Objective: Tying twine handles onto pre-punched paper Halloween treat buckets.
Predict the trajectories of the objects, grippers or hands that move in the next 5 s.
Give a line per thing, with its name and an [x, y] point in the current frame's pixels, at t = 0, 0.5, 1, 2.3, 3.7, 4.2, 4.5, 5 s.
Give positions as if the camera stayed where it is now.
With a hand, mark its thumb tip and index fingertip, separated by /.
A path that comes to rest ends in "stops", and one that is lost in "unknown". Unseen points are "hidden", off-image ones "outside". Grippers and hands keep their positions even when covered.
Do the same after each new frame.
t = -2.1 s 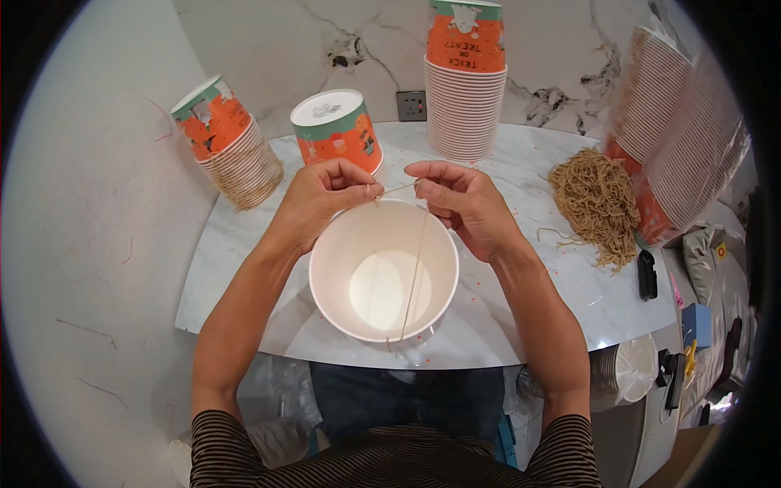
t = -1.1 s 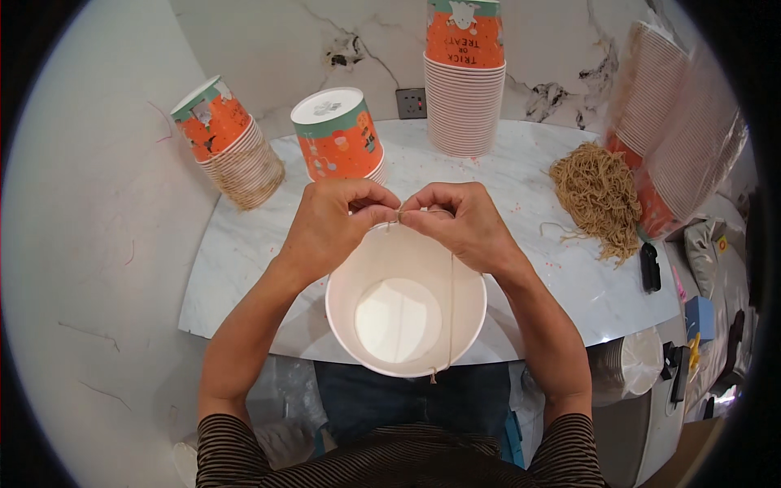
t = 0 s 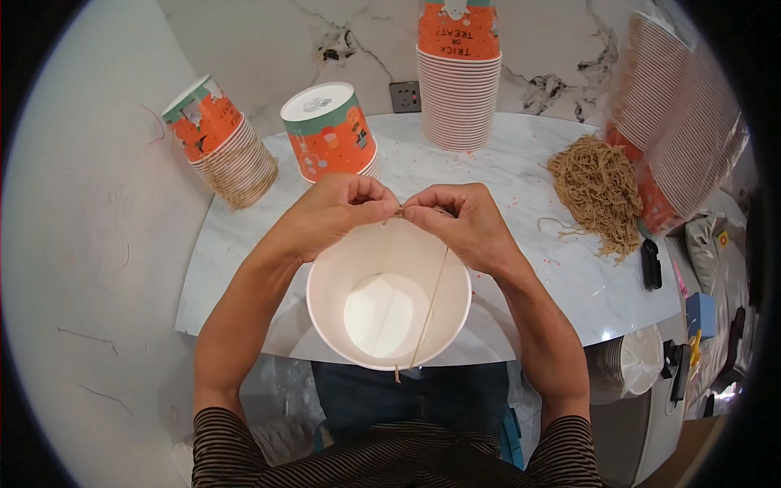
orange Halloween paper bucket: [388, 294] [391, 294] [394, 289] [399, 304] [404, 291] [389, 281] [379, 259] [357, 232]
piece of tan twine: [438, 278] [440, 278] [444, 273] [445, 277] [343, 251] [452, 321] [412, 212] [405, 204]
left hand: [396, 211]/[392, 211] [384, 222]/[381, 219] [377, 216]/[374, 213] [411, 210]/[406, 211] [333, 257]/[336, 258] [324, 327]/[358, 312] [315, 277]/[315, 259] [297, 244]/[303, 236]
right hand: [410, 213]/[406, 216] [414, 207]/[410, 215] [420, 205]/[415, 214] [421, 192]/[416, 198] [423, 248]/[418, 241] [415, 246]/[409, 237] [435, 222]/[430, 231] [433, 259]/[428, 234]

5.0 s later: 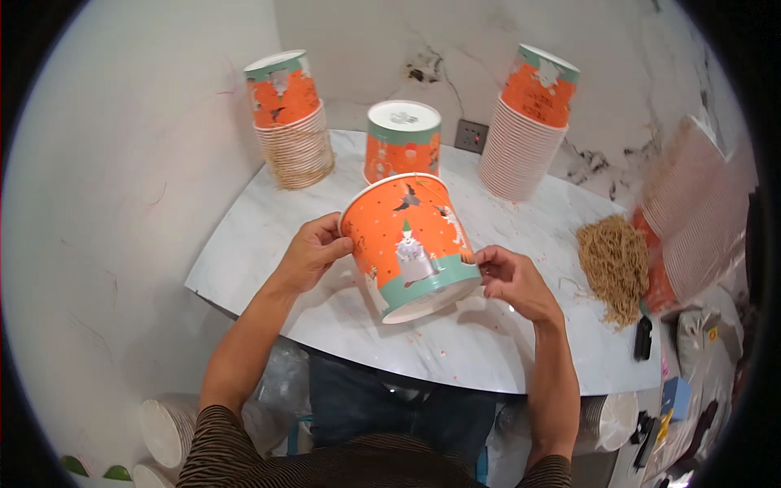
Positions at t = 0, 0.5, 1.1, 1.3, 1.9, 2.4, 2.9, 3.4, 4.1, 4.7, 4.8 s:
orange Halloween paper bucket: [409, 246] [441, 143] [278, 44] [277, 60] [281, 82] [278, 88] stops
orange Halloween paper bucket: [403, 140] [403, 140] [403, 140] [403, 140] [403, 140] [403, 140] [403, 140] [403, 149] [404, 147] [483, 123] [483, 164]
piece of tan twine: [456, 234] [380, 153] [277, 62] [283, 75] [286, 97] [284, 102] [278, 123] [278, 123] [278, 123] hidden hidden
left hand: [353, 241]/[357, 235] [380, 209]/[382, 216] [390, 234]/[385, 240] [396, 238]/[390, 240] [401, 247]/[393, 244] [401, 248]/[393, 245] [394, 244]/[390, 243] [388, 240]/[388, 237] [386, 226]/[389, 199] [421, 214]/[405, 166] [442, 224]/[435, 180]
right hand: [472, 289]/[471, 266] [531, 156]/[506, 147] [326, 3]/[339, 19] [315, 16]/[330, 27] [307, 42]/[322, 48] [305, 50]/[318, 54] [324, 60]/[342, 80] [422, 143]/[423, 134] [413, 131]/[412, 126] [550, 151]/[538, 152] [549, 198]/[537, 200]

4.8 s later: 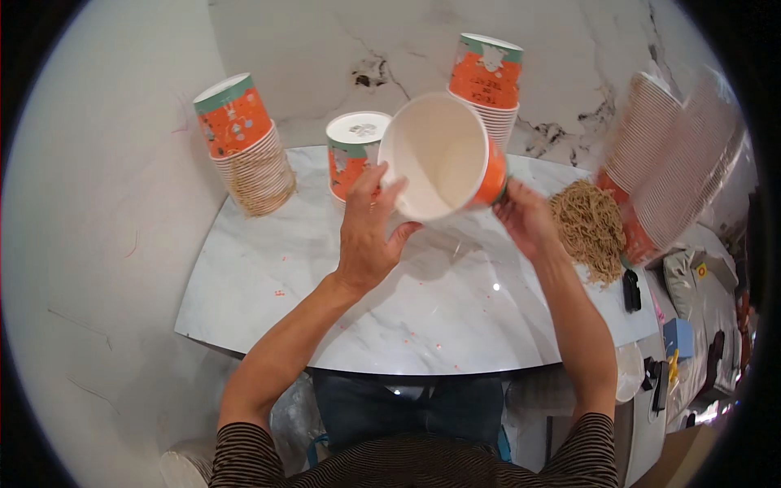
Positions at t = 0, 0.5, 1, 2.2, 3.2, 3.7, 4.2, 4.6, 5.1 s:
orange Halloween paper bucket: [442, 156] [412, 221] [432, 221] [432, 221] [434, 220] [418, 223] stops
piece of tan twine: hidden [548, 253] [540, 254] [479, 310] [538, 277] stops
left hand: [412, 223]/[398, 182] [450, 273]/[450, 260] [433, 279]/[444, 242] [464, 311]/[459, 309] [413, 253]/[425, 231] [431, 262]/[438, 235] [433, 265]/[440, 233] stops
right hand: [512, 176]/[500, 180] [487, 258]/[484, 256] [542, 253]/[543, 252] [483, 319]/[479, 308] [464, 263]/[466, 262] stops

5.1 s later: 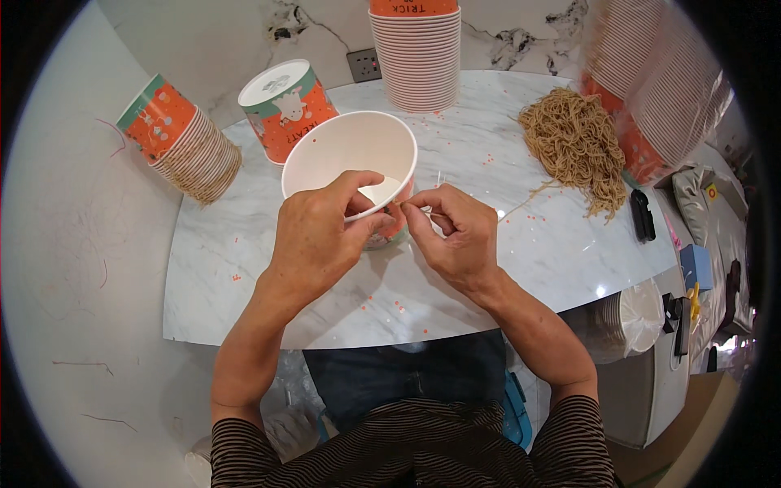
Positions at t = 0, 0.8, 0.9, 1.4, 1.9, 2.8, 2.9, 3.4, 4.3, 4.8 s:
piece of tan twine: [505, 215] [506, 216] [505, 216] [502, 218] [503, 217] [458, 219] [455, 221] [528, 207] [512, 212] [512, 213]
left hand: [377, 220]/[375, 182] [383, 209]/[397, 194] [384, 208]/[398, 198] [388, 201]/[392, 197] [385, 197]/[384, 197] [398, 215]/[400, 206] [398, 210]/[396, 207] [410, 207]/[406, 209] [395, 233]/[388, 186] [404, 230]/[393, 190]
right hand: [408, 212]/[414, 205] [412, 211]/[418, 207] [412, 211]/[417, 207] [410, 215]/[411, 206] [408, 212]/[412, 204] [428, 214]/[429, 209] [423, 216]/[424, 201] [425, 216]/[428, 202] [416, 213]/[421, 206] [415, 212]/[419, 204]

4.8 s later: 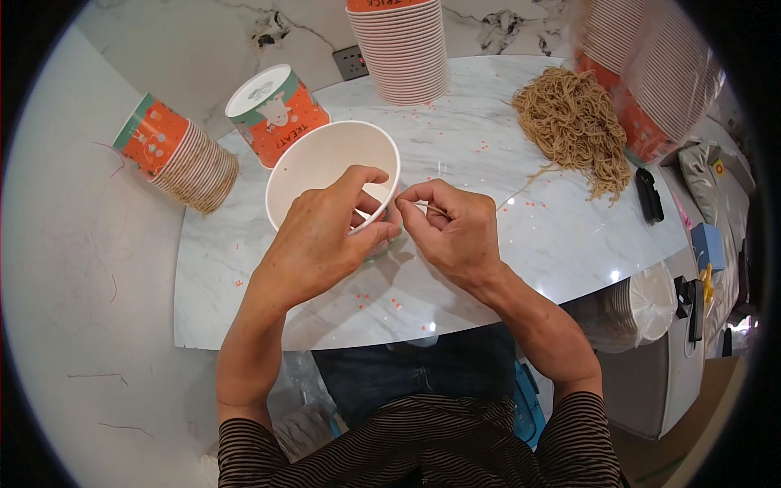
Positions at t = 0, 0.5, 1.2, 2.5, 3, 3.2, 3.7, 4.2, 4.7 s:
orange Halloween paper bucket: [336, 183] [338, 183] [341, 183] [344, 187] [332, 199] [331, 201] [328, 203] [328, 206] [322, 209]
piece of tan twine: [506, 201] [504, 206] [502, 210] [503, 210] [497, 214] [496, 215] [497, 214] [416, 217] [492, 218]
left hand: [393, 227]/[380, 187] [387, 230]/[381, 188] [388, 233]/[386, 191] [378, 211]/[385, 200] [370, 209]/[376, 205] [371, 206]/[373, 207] [362, 206]/[363, 209] [349, 205]/[350, 208] [357, 214]/[358, 213]
right hand: [404, 207]/[408, 199] [406, 211]/[411, 204] [403, 214]/[410, 213] [403, 206]/[409, 205] [398, 214]/[404, 213] [397, 214]/[404, 214] [403, 219]/[397, 213] [393, 226]/[390, 198] [375, 229]/[372, 206]

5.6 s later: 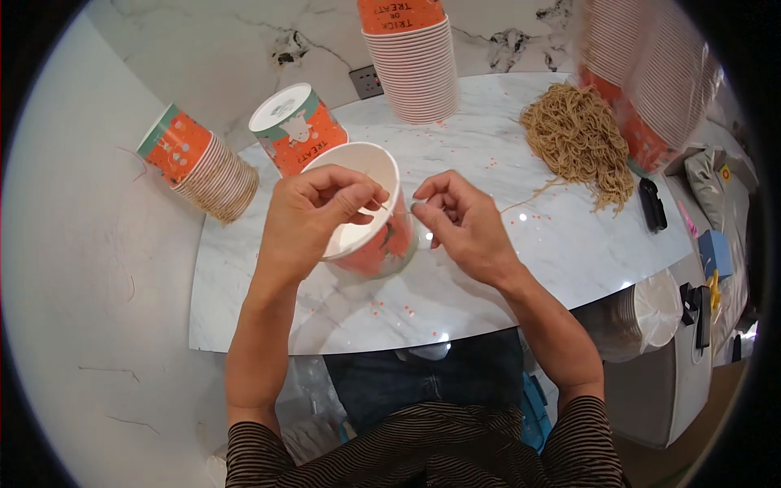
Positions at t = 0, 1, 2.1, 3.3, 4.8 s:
orange Halloween paper bucket: [355, 209] [313, 232] [323, 235] [313, 229] [303, 231]
piece of tan twine: [409, 212] [404, 198] [394, 205] [409, 215] [392, 211]
left hand: [370, 192]/[376, 196] [387, 210]/[380, 217] [362, 183]/[364, 178] [384, 223]/[383, 222] [365, 192]/[361, 195]
right hand: [415, 212]/[413, 203] [426, 211]/[419, 204] [409, 216]/[412, 219] [435, 202]/[424, 196] [424, 216]/[428, 220]

